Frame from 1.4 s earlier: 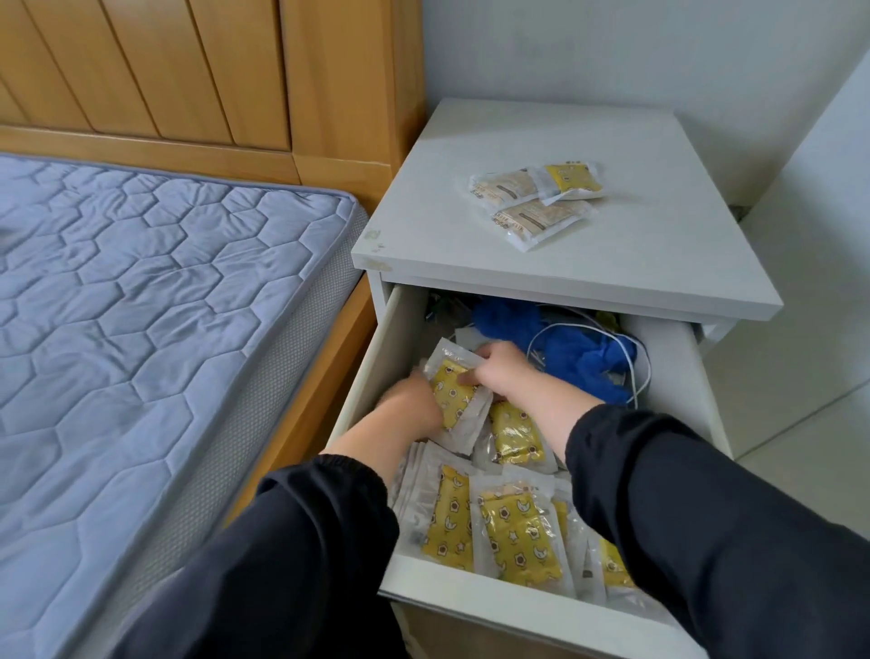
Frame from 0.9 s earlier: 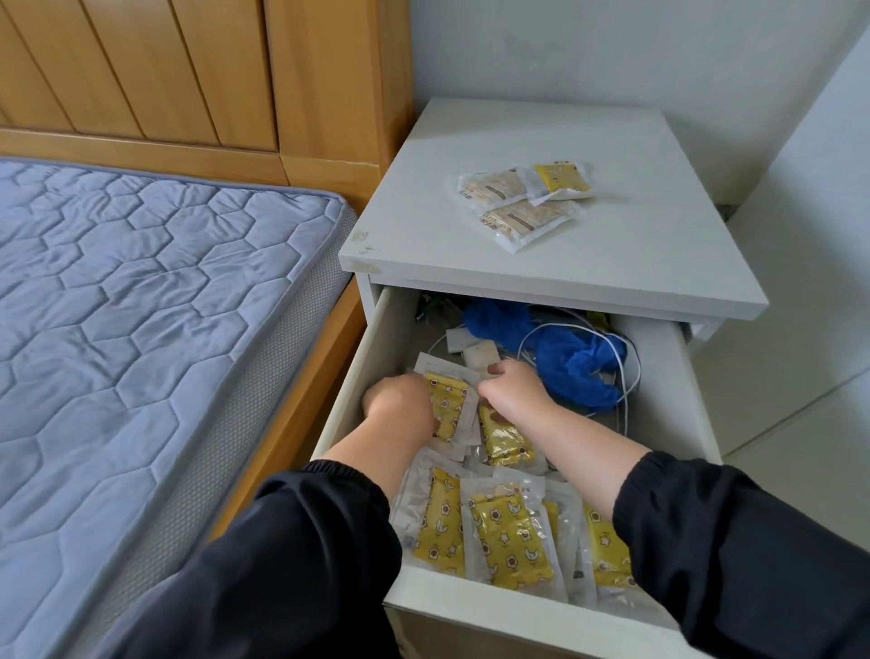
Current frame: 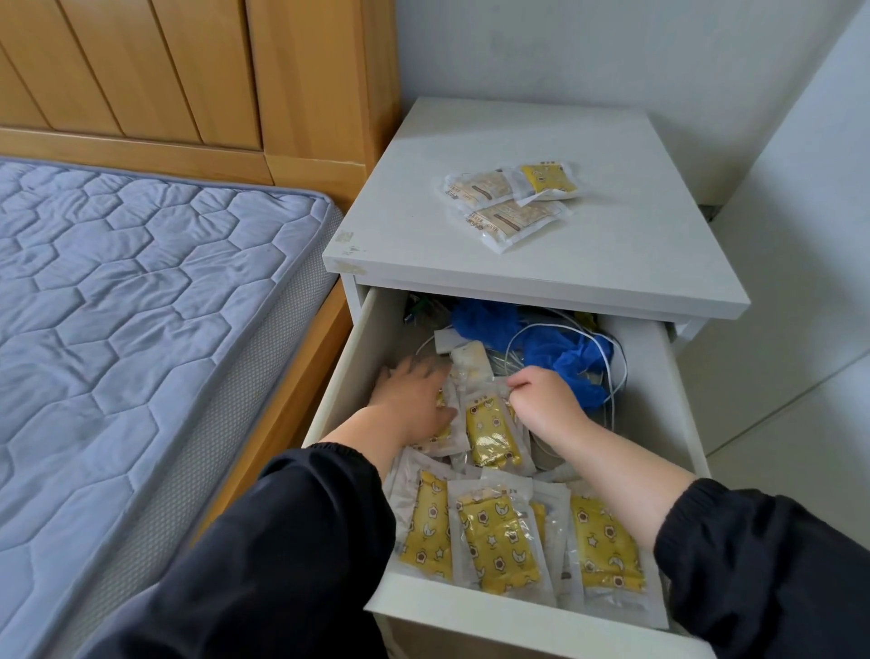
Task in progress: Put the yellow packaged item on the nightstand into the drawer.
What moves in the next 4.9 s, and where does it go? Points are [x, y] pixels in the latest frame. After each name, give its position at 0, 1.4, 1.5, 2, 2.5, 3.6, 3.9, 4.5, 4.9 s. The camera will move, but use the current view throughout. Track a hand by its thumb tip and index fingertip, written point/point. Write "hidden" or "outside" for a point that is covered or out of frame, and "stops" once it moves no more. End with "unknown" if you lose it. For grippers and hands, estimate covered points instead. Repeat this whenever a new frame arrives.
yellow packet in clear wrapper: [545, 179] [545, 179] [545, 179] [545, 179] [545, 179] [559, 208] [558, 202] [591, 148] [536, 210]
yellow packet with beige back: [478, 189] [478, 189] [478, 189] [478, 189] [478, 189] [514, 209] [510, 206] [530, 213] [507, 208]
stack of yellow packets: [434, 421] [416, 436] [415, 437] [425, 419] stops
left hand: [453, 405]/[449, 356] [455, 407]/[434, 391] [460, 402]/[440, 384] [500, 349]/[489, 343] [493, 222]/[487, 192] [478, 201]/[506, 188] [495, 204]/[501, 183] [497, 205]/[498, 172] [479, 192]/[495, 171]
right hand: [514, 392]/[504, 377] [505, 418]/[485, 388] [496, 412]/[485, 380] [545, 343]/[532, 333] [598, 225]/[586, 197] [580, 161]/[581, 178] [533, 221]/[559, 181] [612, 140]/[617, 142] [544, 187]/[552, 174]

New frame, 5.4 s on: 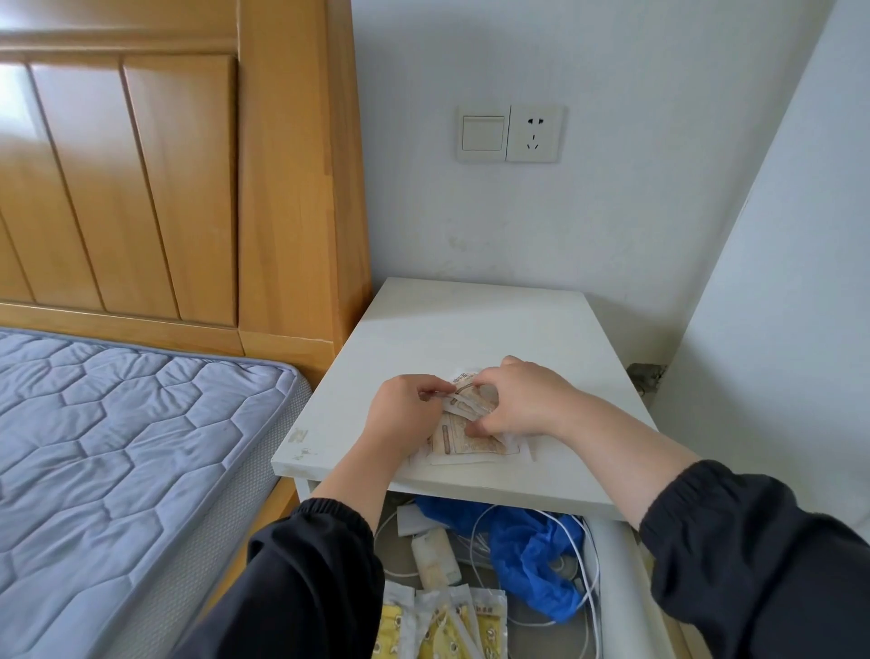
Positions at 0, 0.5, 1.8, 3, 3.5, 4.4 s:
yellow packet in clear wrapper: [476, 401] [464, 389] [574, 406] [537, 554] hidden hidden
yellow packet with beige back: [458, 402] [454, 392] [592, 397] hidden hidden hidden
yellow packet with beige back: [465, 439] [465, 439] [500, 466] [490, 593] [436, 604] [397, 594]
left hand: [427, 388]/[454, 380] [445, 382]/[457, 367] [468, 455]/[472, 450] [462, 545]/[437, 535] [440, 578]/[435, 575] [402, 571]/[384, 566]
right hand: [462, 431]/[470, 390] [500, 398]/[489, 392] [584, 419]/[593, 391] [509, 609]/[495, 580] [453, 606]/[448, 603] outside

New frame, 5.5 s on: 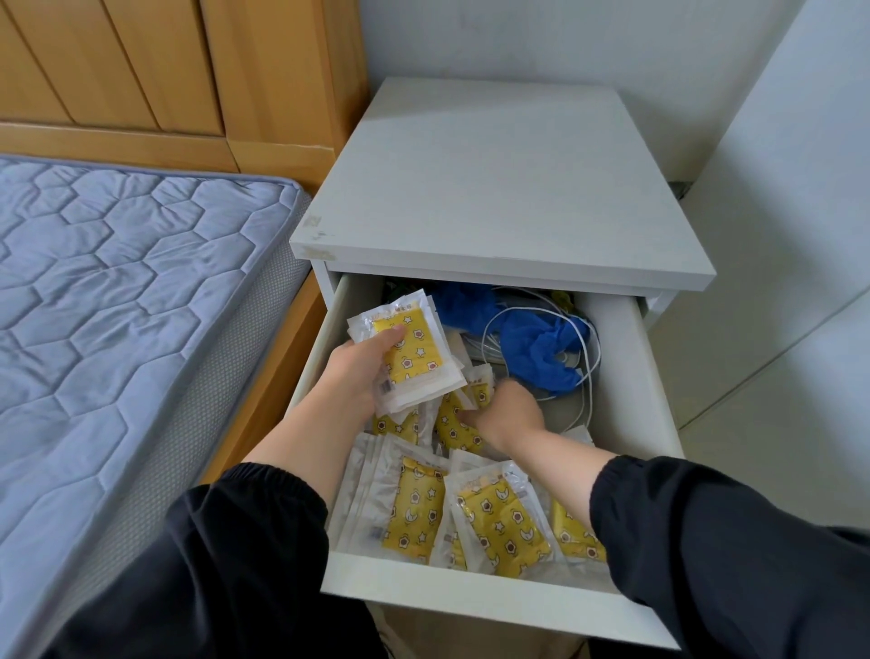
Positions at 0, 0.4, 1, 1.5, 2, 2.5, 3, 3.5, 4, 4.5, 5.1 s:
yellow packet with beige back: [406, 349] [405, 348] [408, 386] [424, 383] [435, 376] [443, 366] [445, 367] [451, 375] [466, 381] [542, 363] [552, 383]
yellow patterned packets: [461, 419] [461, 417] [468, 415] [481, 404] [481, 404] [481, 404] [481, 404] [481, 404] [481, 404] [481, 404] [476, 410]
crumpled blue bag: [527, 340] [527, 340] [527, 340] [526, 333] [528, 326] [513, 311] [505, 315] stops
white charging cable: [586, 351] [586, 351] [586, 351] [577, 349] [575, 341] [571, 321] [558, 311] [583, 328] stops
left hand: [408, 330]/[392, 336] [406, 332]/[392, 339] [418, 366]/[391, 380] [430, 362]/[416, 365] [438, 355]/[427, 354] [445, 348]/[432, 347] [447, 347]/[435, 345] [454, 354]/[442, 352] [469, 360]/[456, 356] [532, 343]/[535, 352] [475, 364]/[480, 339]
right hand: [456, 411]/[489, 399] [461, 411]/[472, 412] [457, 412]/[484, 408] [538, 390]/[527, 385] [547, 381]/[529, 380] [552, 356]/[535, 358] [554, 342]/[550, 351] [578, 492]/[567, 473] [580, 418]/[565, 426] [537, 372]/[542, 362] [559, 382]/[566, 365]

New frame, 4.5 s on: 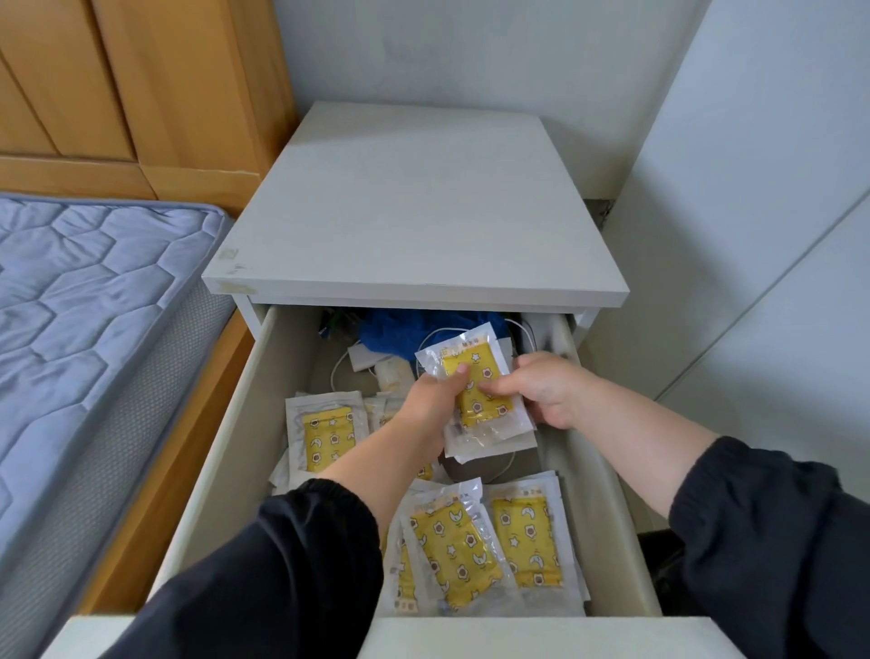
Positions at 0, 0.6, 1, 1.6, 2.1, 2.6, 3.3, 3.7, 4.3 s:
yellow packet with beige back: [476, 387] [489, 405] [478, 423] [477, 430] [499, 433] stops
stack of yellow packets: [328, 438] [328, 438] [328, 438] [328, 438] [333, 433] [333, 440] [318, 481] stops
yellow patterned packets: [394, 421] [398, 450] [397, 447] [408, 446] [399, 447] [399, 445] [406, 451] [421, 447] [421, 447]
left hand: [468, 365]/[473, 374] [414, 390]/[419, 364] [397, 466]/[412, 391] [410, 464]/[423, 386] [363, 452]/[346, 379] [366, 471]/[363, 406] [393, 439]/[398, 398] [518, 577]/[511, 493] [495, 576]/[508, 472]
right hand: [475, 395]/[479, 384] [498, 402]/[505, 384] [489, 420]/[488, 413] [482, 457]/[460, 425] [424, 425]/[402, 395] [405, 466]/[400, 407] [428, 427]/[425, 395] [519, 409]/[499, 388] [527, 424]/[535, 446]

